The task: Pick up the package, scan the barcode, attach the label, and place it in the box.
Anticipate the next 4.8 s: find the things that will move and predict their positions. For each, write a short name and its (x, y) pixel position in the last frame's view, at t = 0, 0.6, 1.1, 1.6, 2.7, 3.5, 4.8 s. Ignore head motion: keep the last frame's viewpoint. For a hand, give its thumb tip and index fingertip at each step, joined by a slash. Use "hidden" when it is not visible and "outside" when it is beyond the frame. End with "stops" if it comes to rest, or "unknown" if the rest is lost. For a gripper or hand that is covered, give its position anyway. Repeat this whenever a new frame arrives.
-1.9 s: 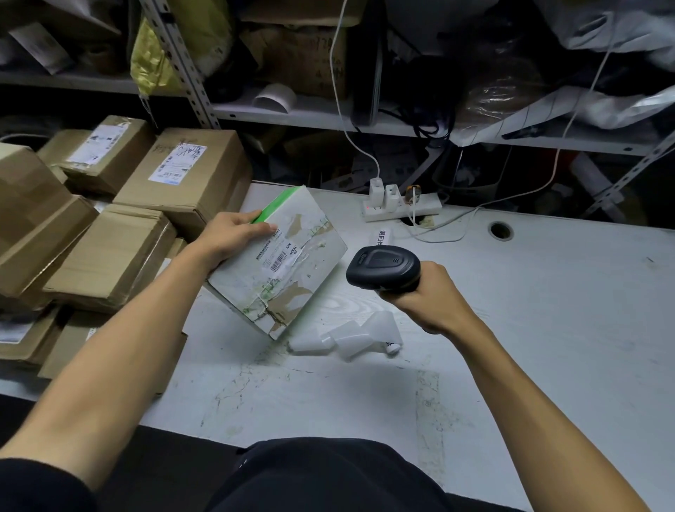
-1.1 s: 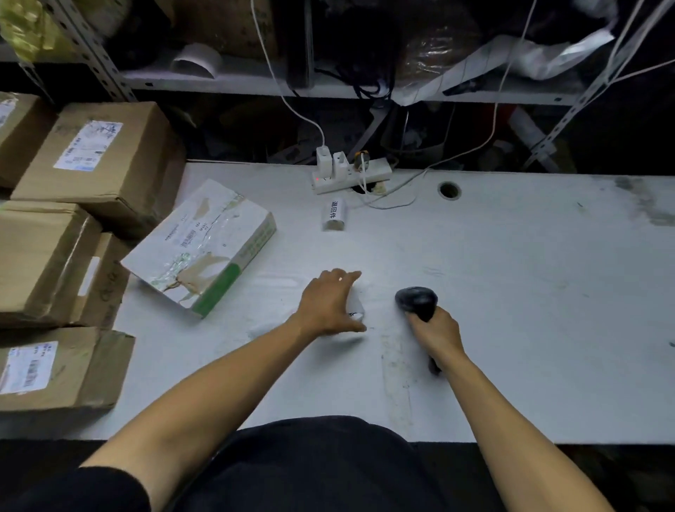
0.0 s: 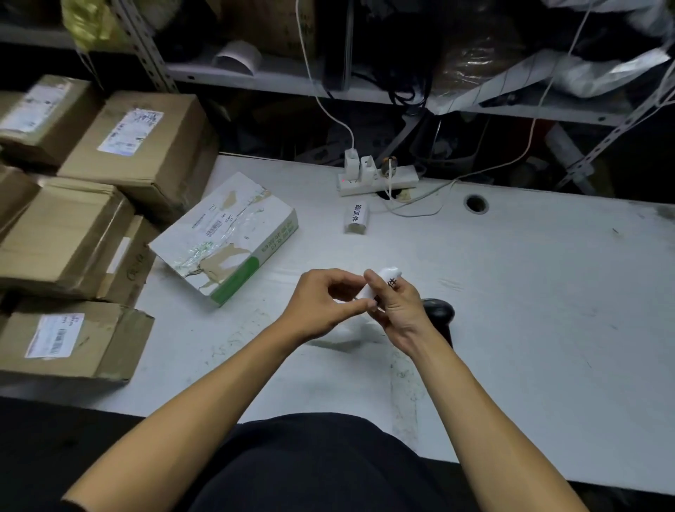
white and green box: (225, 238) (225, 238) (225, 238) (229, 231) outside outside outside
white label backing strip: (356, 325) (336, 326) (341, 330) stops
white sticker with black characters: (380, 282) (278, 255) (248, 215) (274, 206) outside outside outside
left hand: (373, 303)/(370, 286) (266, 261)/(272, 258) (241, 247)/(227, 216) (218, 254)/(159, 229) outside outside outside
right hand: (363, 274)/(365, 280) (341, 288)/(364, 286) (263, 220)/(270, 220) (270, 226)/(279, 219) outside outside outside

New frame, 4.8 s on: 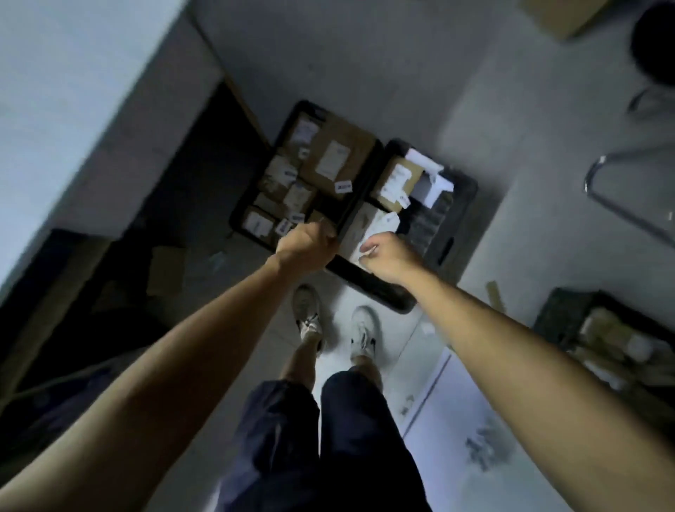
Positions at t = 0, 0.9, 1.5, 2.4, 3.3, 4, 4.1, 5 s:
left hand: (334, 241)/(334, 233) outside outside outside outside outside outside outside
right hand: (361, 258)/(360, 253) outside outside outside outside outside outside outside

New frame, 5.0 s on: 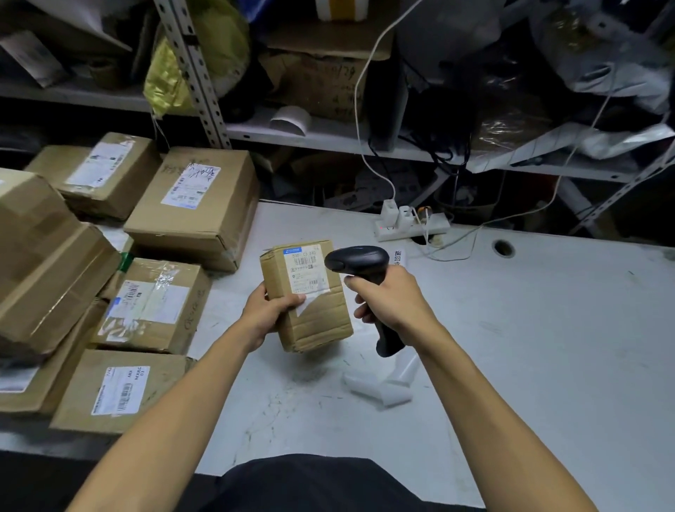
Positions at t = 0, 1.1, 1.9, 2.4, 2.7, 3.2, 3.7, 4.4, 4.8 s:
black barcode scanner: (369, 277) (487, 383) stops
white label backing strip: (385, 384) (401, 364) (392, 348) (375, 365) (365, 367) (358, 369) (371, 381) stops
brown box with blue-marked shipping label: (306, 295) (294, 298) (294, 298) (294, 298) (294, 298) (294, 298) (294, 298) (293, 294) (363, 313)
white sticker with black characters: hidden hidden (425, 330) (394, 335) (379, 321) (370, 320) (338, 316) (310, 314) (385, 365)
left hand: (302, 295)/(288, 282) (438, 343)/(432, 315) (426, 356)/(415, 308) (390, 327)/(390, 331) (379, 326)/(382, 315) (359, 316)/(368, 320) (339, 324)/(336, 315) (306, 331)/(260, 298) (356, 357)/(327, 301)
right hand: (355, 281)/(353, 287) (457, 344)/(454, 338) (418, 307)/(403, 314) (395, 301)/(408, 333) (380, 295)/(373, 320) (377, 316)/(368, 318) (349, 310)/(343, 326) (323, 319)/(333, 319) (374, 358)/(396, 350)

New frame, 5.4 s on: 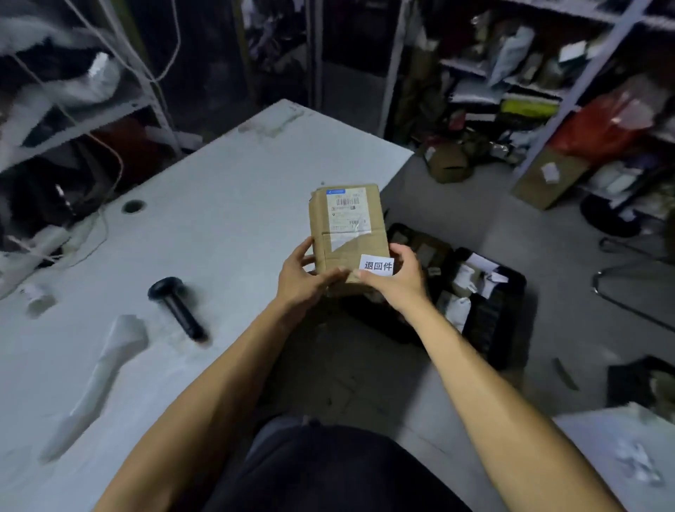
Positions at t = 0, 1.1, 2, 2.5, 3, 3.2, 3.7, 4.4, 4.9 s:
brown box with blue-marked shipping label: (350, 236) (537, 266) (510, 283) (509, 280) (509, 280) (509, 280) hidden hidden hidden
white sticker with black characters: (377, 266) (543, 285) (505, 298) (507, 296) (507, 296) (507, 296) hidden hidden hidden
left hand: (349, 267)/(319, 235) (519, 292)/(493, 286) (488, 299)/(485, 294) (478, 307)/(479, 306) (492, 275)/(493, 276) (504, 245)/(503, 245) (389, 272)/(381, 270) outside outside
right hand: (353, 275)/(386, 247) (517, 300)/(534, 307) (491, 306)/(504, 310) (489, 307)/(487, 311) (505, 290)/(503, 287) (516, 259)/(515, 259) (400, 250)/(391, 252) outside outside

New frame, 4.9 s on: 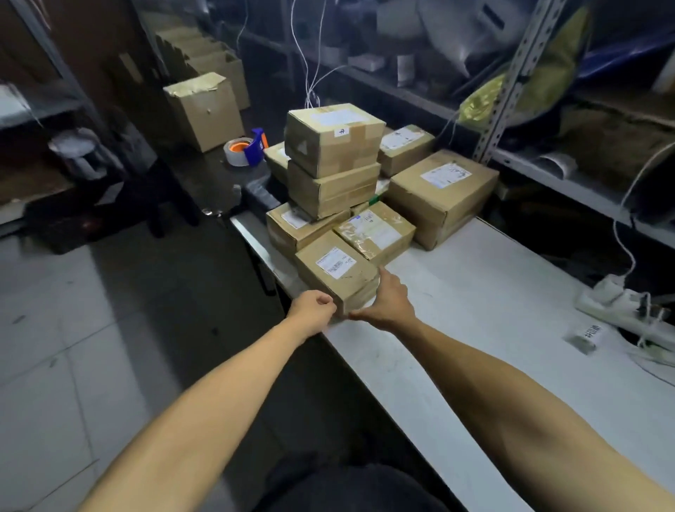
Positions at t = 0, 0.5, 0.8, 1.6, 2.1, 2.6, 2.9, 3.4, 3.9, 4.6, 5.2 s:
black barcode scanner: outside outside outside (628, 407) (621, 340) (635, 348) (642, 349) (648, 350) outside stops
white label backing strip: (517, 415) (517, 415) (517, 415) (517, 415) (517, 415) (517, 415) (517, 415) (517, 415) (535, 436) (553, 423) (558, 420)
brown box with white barcode label: (337, 271) (351, 272) (405, 322) (522, 320) (503, 311) (505, 310) (505, 308) (506, 308) (495, 302) stops
left hand: (333, 306)/(337, 305) (355, 270)/(338, 285) (411, 329)/(385, 328) (531, 323)/(500, 293) (507, 307)/(486, 289) (508, 309)/(495, 289) (506, 309)/(495, 289) (504, 308)/(497, 286) (562, 448)/(615, 426) (613, 419)/(640, 400) (612, 399)/(623, 393)
right hand: (338, 312)/(374, 264) (355, 303)/(390, 269) (443, 332)/(458, 316) (615, 397)/(610, 407) (612, 338)/(604, 352) (623, 344)/(618, 362) (630, 344)/(626, 360) (636, 346)/(630, 362) outside (649, 419)/(633, 407) (667, 409)/(635, 404)

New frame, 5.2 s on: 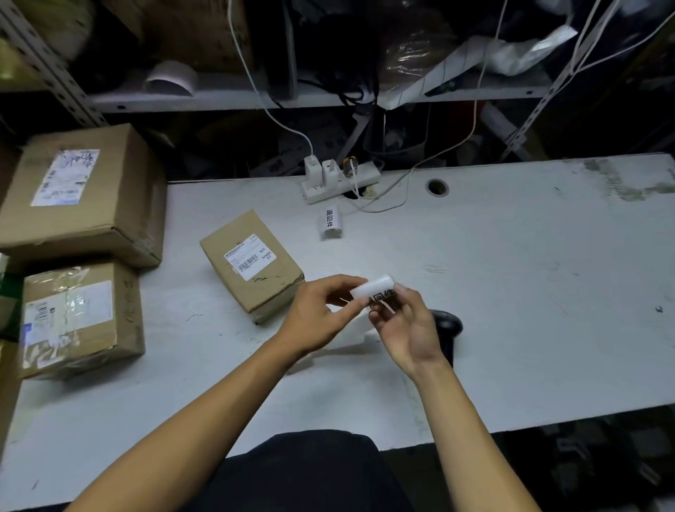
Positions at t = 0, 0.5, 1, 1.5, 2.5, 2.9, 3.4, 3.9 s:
white label backing strip: (356, 327) (347, 335) (339, 332) (336, 331) (336, 331) (336, 331) (336, 331) hidden
brown box with white barcode label: (252, 264) (252, 264) (252, 264) (252, 264) (278, 281) (416, 289) outside outside
white sticker with black characters: (374, 290) (362, 299) (327, 265) (283, 263) (302, 294) (448, 342) outside outside
left hand: (364, 299)/(366, 284) (372, 310)/(369, 288) (318, 274)/(330, 287) (284, 275)/(279, 263) (267, 320)/(232, 276) (396, 358)/(380, 275) outside outside
right hand: (390, 281)/(377, 286) (369, 274)/(371, 295) (358, 286)/(373, 308) (297, 260)/(291, 274) (283, 304)/(296, 287) (444, 328)/(453, 332) outside outside

